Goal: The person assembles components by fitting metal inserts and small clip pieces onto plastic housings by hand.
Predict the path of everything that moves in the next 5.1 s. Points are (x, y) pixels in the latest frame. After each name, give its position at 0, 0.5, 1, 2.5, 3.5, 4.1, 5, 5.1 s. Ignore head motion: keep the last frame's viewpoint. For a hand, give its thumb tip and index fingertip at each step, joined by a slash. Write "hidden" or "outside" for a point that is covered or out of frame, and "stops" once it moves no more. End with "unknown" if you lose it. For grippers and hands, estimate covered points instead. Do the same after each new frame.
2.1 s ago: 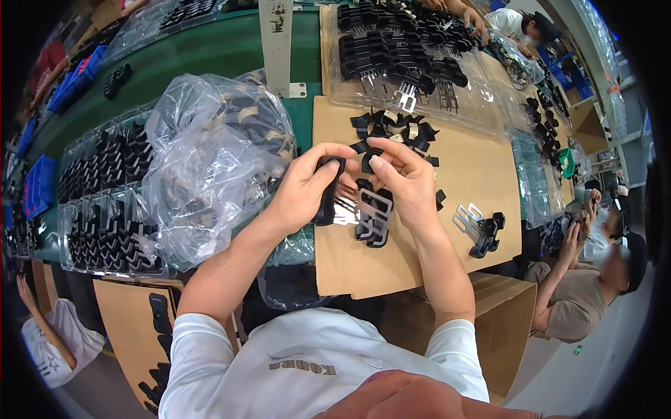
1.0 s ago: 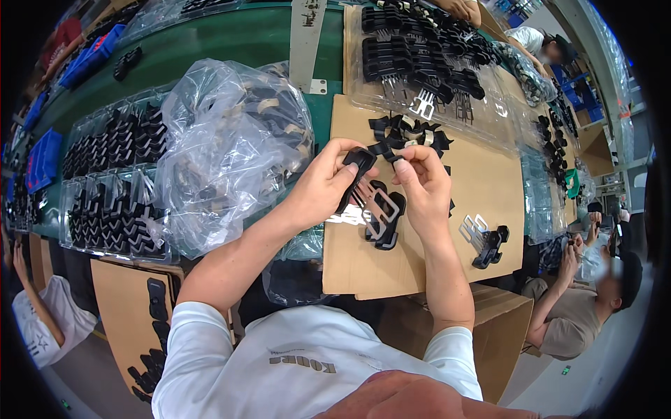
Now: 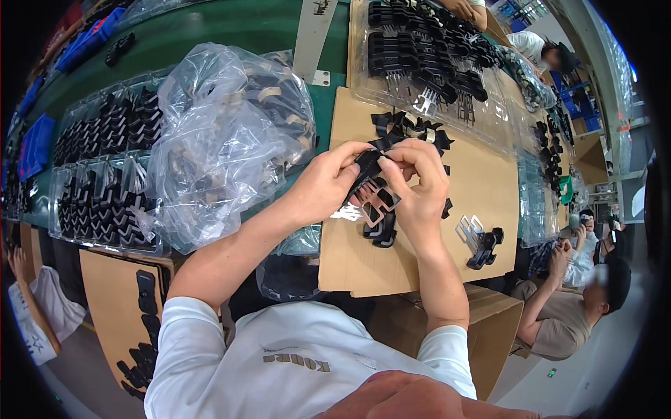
black plastic housing with slotted metal bracket: (363, 178) (363, 178) (364, 180) (364, 180) (352, 185) (352, 186) (347, 183) (345, 178)
left hand: (350, 172)/(366, 155) (355, 172)/(371, 154) (357, 175)/(371, 157) (355, 175)/(371, 157) (362, 163)/(365, 164) (361, 164)/(366, 160) (348, 157)/(347, 156) (345, 153)/(346, 154)
right hand: (386, 163)/(390, 157) (383, 165)/(386, 160) (383, 166)/(385, 162) (382, 179)/(381, 161) (380, 181)/(380, 154) (371, 179)/(375, 158) (375, 167)/(376, 158) (378, 165)/(378, 157)

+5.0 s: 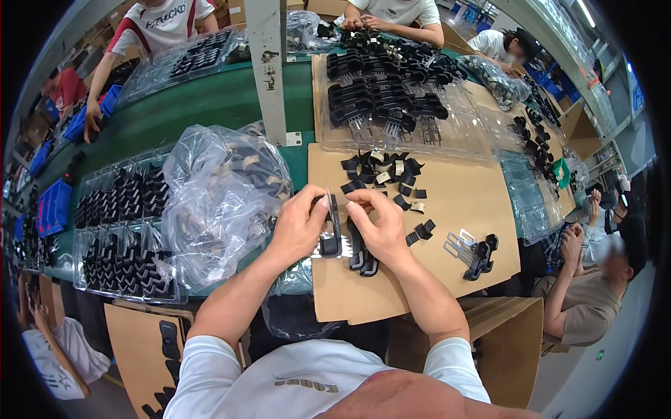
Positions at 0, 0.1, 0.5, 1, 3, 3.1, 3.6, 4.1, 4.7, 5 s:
black plastic housing with slotted metal bracket: (330, 225) (328, 221) (326, 214) (340, 207) (338, 214) (338, 214) (320, 208) (331, 209) (321, 197) (318, 193)
left hand: (326, 203)/(326, 202) (324, 200)/(326, 200) (325, 189)/(331, 185) (327, 189)/(335, 179) (332, 210)/(336, 189) (331, 211)/(336, 189) (325, 216)/(336, 200) (338, 212)/(341, 208) (330, 196)/(331, 196) (329, 196)/(329, 193)
right hand: (351, 207)/(350, 199) (353, 205)/(352, 197) (358, 198)/(356, 194) (365, 196)/(364, 189) (346, 223)/(345, 206) (346, 221)/(345, 205) (337, 211)/(330, 201) (346, 205)/(349, 195) (421, 210)/(424, 205) (420, 195)/(422, 189)

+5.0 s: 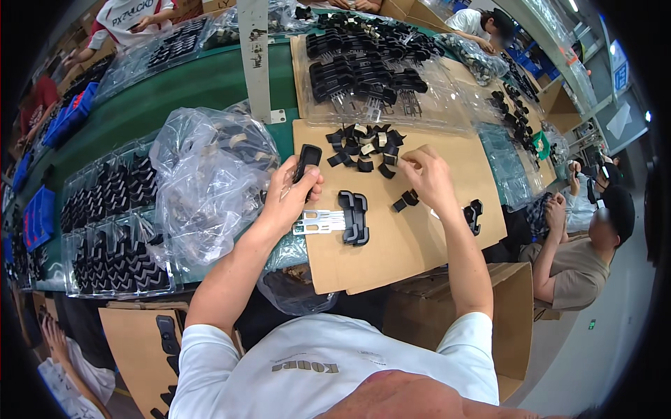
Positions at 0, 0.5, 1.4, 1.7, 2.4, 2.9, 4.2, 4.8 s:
small black adhesive pad: (404, 164) (332, 160) (324, 169) hidden hidden hidden hidden hidden
left hand: (316, 170)/(316, 167) (322, 171)/(319, 174) (319, 171)/(317, 175) (319, 176)/(318, 179) stops
right hand: (404, 166)/(405, 160) (341, 161)/(340, 154) (332, 173)/(331, 168) (329, 177)/(331, 174) (328, 172)/(329, 168) (327, 175)/(328, 171) (333, 176)/(332, 172) (333, 178)/(334, 174)

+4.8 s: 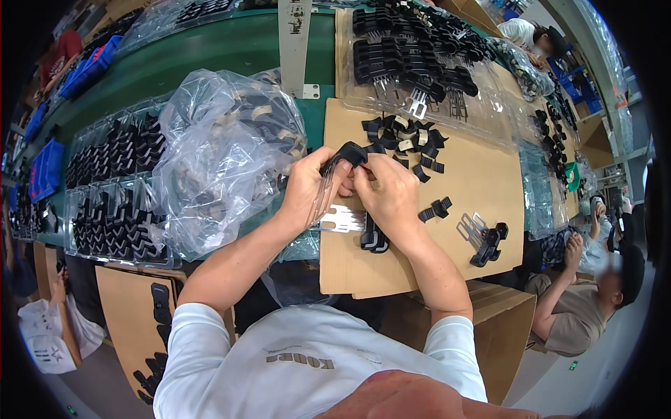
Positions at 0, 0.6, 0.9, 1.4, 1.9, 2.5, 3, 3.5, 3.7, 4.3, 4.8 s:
black plastic housing with slotted metal bracket: (342, 162) (341, 160) (341, 162) (340, 161) (341, 160) (339, 159) (342, 155) (343, 159) (339, 156) (326, 158) (326, 156)

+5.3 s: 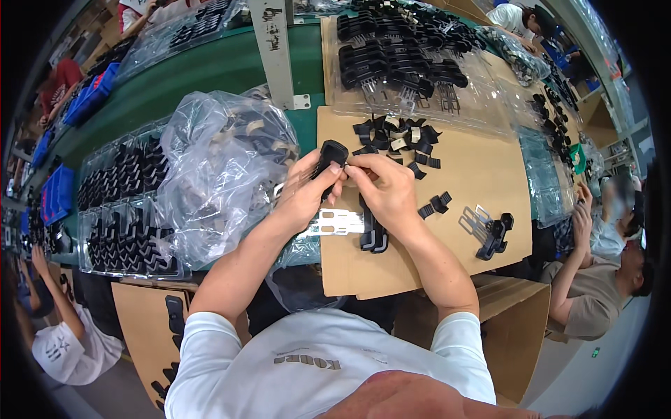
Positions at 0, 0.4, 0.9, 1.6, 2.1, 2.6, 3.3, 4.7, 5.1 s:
black plastic housing with slotted metal bracket: (329, 162) (357, 168) (363, 163) (349, 148) (326, 147) (335, 142) (340, 152) (340, 156) (346, 159)
small black adhesive pad: hidden hidden hidden hidden (363, 247) (377, 219) (396, 176) (365, 155) (366, 159)
left hand: (338, 167)/(341, 171) (349, 179)/(349, 171) (355, 173)/(350, 169) (348, 160)/(350, 157) (336, 151)/(339, 155) (343, 151)/(349, 153) (350, 160)/(354, 167) (336, 167)/(340, 136) (339, 177)/(348, 141)
right hand: (352, 172)/(353, 166) (366, 178)/(363, 171) (377, 172)/(374, 164) (405, 147)/(402, 146) (369, 241)/(367, 238) (317, 284)/(307, 278) (391, 192)/(390, 164) (374, 158)/(373, 150) (375, 160)/(374, 150)

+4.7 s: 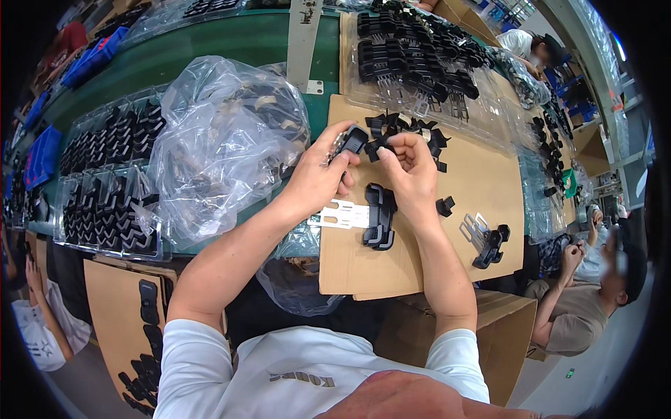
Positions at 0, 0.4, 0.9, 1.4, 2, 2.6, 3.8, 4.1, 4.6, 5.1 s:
black plastic housing with slotted metal bracket: (349, 146) (356, 150) (362, 151) (363, 153) (361, 154) (359, 157) (355, 159) (358, 160) (357, 169) (359, 159)
left hand: (345, 156)/(352, 126) (346, 168)/(360, 132) (352, 168)/(366, 137) (352, 175)/(370, 140) (351, 178)/(369, 141) (351, 172)/(368, 143) (353, 165)/(359, 144) (355, 172)/(364, 147) (353, 185)/(367, 153) (350, 179)/(365, 146)
right hand: (385, 153)/(384, 144) (387, 154)/(388, 143) (380, 154)/(383, 150) (379, 157)/(382, 152) (378, 157)/(380, 153) (375, 157)/(377, 153) (375, 161)/(375, 144) (373, 162)/(377, 144) (374, 161)/(377, 154) (381, 159)/(382, 156)

